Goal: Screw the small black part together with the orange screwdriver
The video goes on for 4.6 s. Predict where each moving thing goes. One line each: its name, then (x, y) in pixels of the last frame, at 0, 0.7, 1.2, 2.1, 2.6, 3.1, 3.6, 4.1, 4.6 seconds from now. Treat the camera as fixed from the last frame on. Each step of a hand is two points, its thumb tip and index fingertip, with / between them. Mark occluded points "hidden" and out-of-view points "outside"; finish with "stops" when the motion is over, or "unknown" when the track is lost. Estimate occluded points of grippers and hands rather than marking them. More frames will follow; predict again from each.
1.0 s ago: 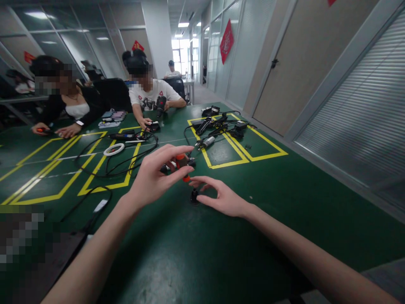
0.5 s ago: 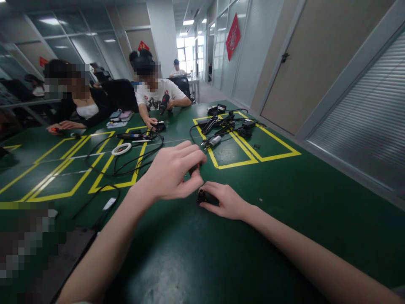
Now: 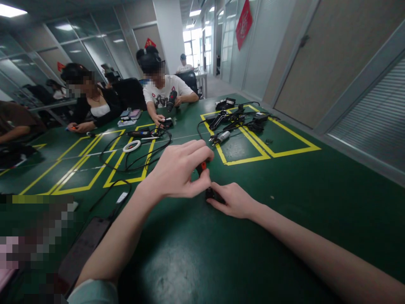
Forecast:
orange and black screwdriver: (202, 169) (199, 168) (205, 173) (204, 174) (203, 176) (202, 178) (204, 179) (205, 172) (204, 172)
left hand: (206, 168)/(209, 167) (207, 169)/(205, 169) (208, 169)/(210, 171) (208, 168)/(209, 172) (207, 167)/(211, 170) (212, 170)/(209, 171) (219, 170)/(214, 174) (221, 177)/(217, 170) (207, 166)/(216, 169)
right hand: (208, 200)/(205, 190) (207, 203)/(205, 192) (213, 202)/(210, 196) (214, 202)/(214, 200) (215, 202)/(210, 197) (214, 202)/(209, 196) (210, 205)/(211, 203) (212, 206)/(207, 193) (214, 202)/(207, 191)

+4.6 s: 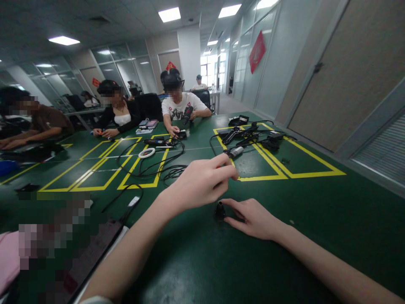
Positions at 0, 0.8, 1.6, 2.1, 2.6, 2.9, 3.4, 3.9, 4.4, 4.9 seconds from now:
orange and black screwdriver: (220, 184) (219, 184) (217, 182) (219, 184) (218, 188) (219, 187) (219, 190) (218, 189) stops
left hand: (224, 178)/(233, 181) (220, 183)/(232, 181) (223, 179)/(238, 172) (222, 183)/(241, 172) (221, 186)/(239, 180) (226, 182)/(238, 179) (225, 186)/(238, 182) (224, 184)/(236, 178) (225, 185)/(236, 183) (223, 185)/(235, 183)

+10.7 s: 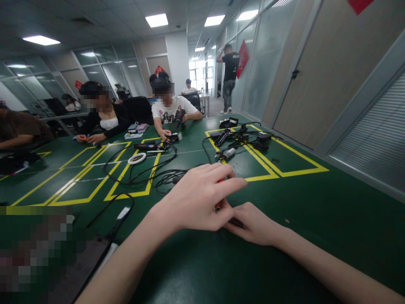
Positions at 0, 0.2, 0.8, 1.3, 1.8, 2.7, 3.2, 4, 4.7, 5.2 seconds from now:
left hand: (226, 198)/(242, 190) (226, 196)/(243, 188) (225, 197)/(242, 189) (224, 195)/(240, 189) (225, 194)/(242, 186) (227, 192)/(241, 185) (225, 189)/(241, 185) (224, 193)/(242, 183) stops

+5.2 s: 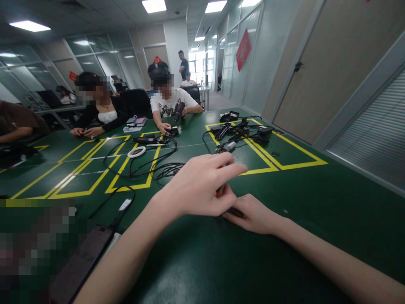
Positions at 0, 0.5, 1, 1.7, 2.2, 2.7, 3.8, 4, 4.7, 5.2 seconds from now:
left hand: (226, 185)/(242, 175) (225, 182)/(241, 174) (224, 181)/(239, 173) (223, 180)/(237, 175) (222, 177)/(232, 176) (223, 175)/(233, 174) (223, 180)/(237, 177) (224, 176)/(238, 173) (225, 178)/(239, 176) (225, 178)/(237, 178)

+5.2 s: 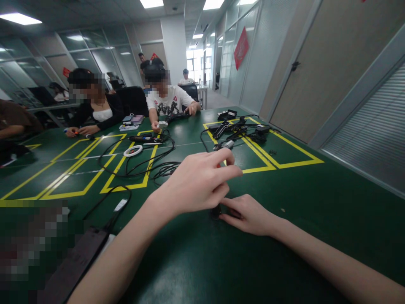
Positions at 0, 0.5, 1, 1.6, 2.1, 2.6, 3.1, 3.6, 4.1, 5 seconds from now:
left hand: (222, 178)/(235, 177) (221, 177)/(235, 177) (219, 177)/(233, 176) (220, 177)/(232, 176) (222, 180)/(234, 175) (219, 179)/(235, 176) (220, 176)/(240, 170) (224, 183)/(241, 171) (222, 177)/(236, 174) (218, 174)/(233, 173)

